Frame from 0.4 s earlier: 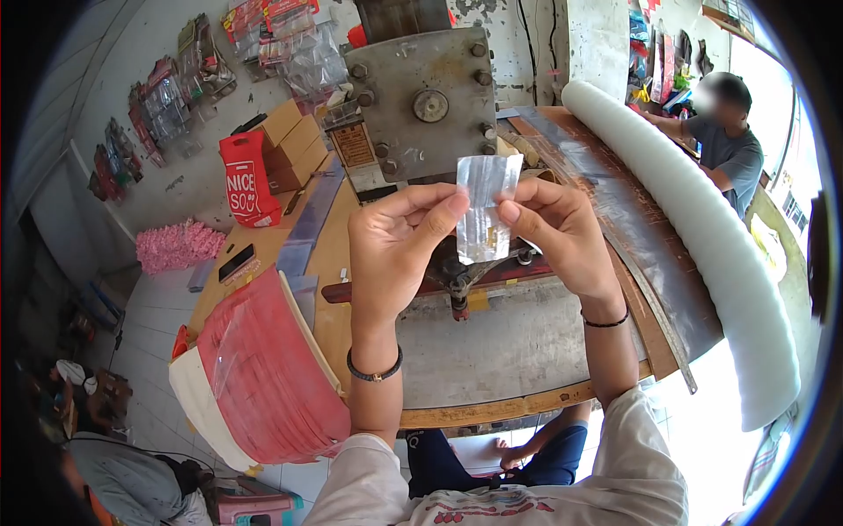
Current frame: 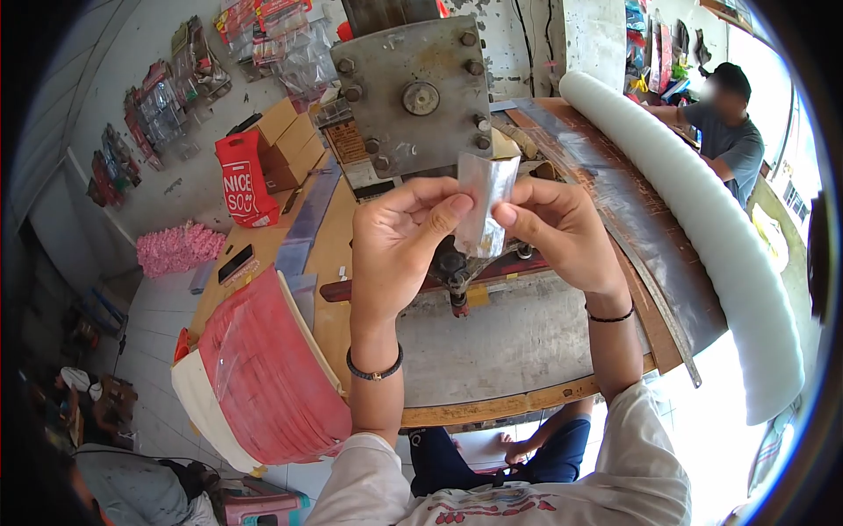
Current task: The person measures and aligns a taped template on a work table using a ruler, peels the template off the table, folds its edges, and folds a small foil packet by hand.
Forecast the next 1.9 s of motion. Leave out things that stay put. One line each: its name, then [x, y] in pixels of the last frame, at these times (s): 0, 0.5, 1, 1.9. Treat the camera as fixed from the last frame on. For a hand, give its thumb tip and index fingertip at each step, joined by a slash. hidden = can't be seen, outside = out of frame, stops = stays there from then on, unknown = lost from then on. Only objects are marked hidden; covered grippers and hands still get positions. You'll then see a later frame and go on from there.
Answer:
small silver foil packet: [485, 204] [510, 200] [501, 184] [478, 186]
left hand: [464, 201]/[463, 179] [491, 206]/[481, 175] [489, 200]/[486, 182] [452, 187]/[455, 174]
right hand: [498, 216]/[484, 214] [514, 218]/[508, 196] [509, 214]/[511, 197] [496, 212]/[491, 189]

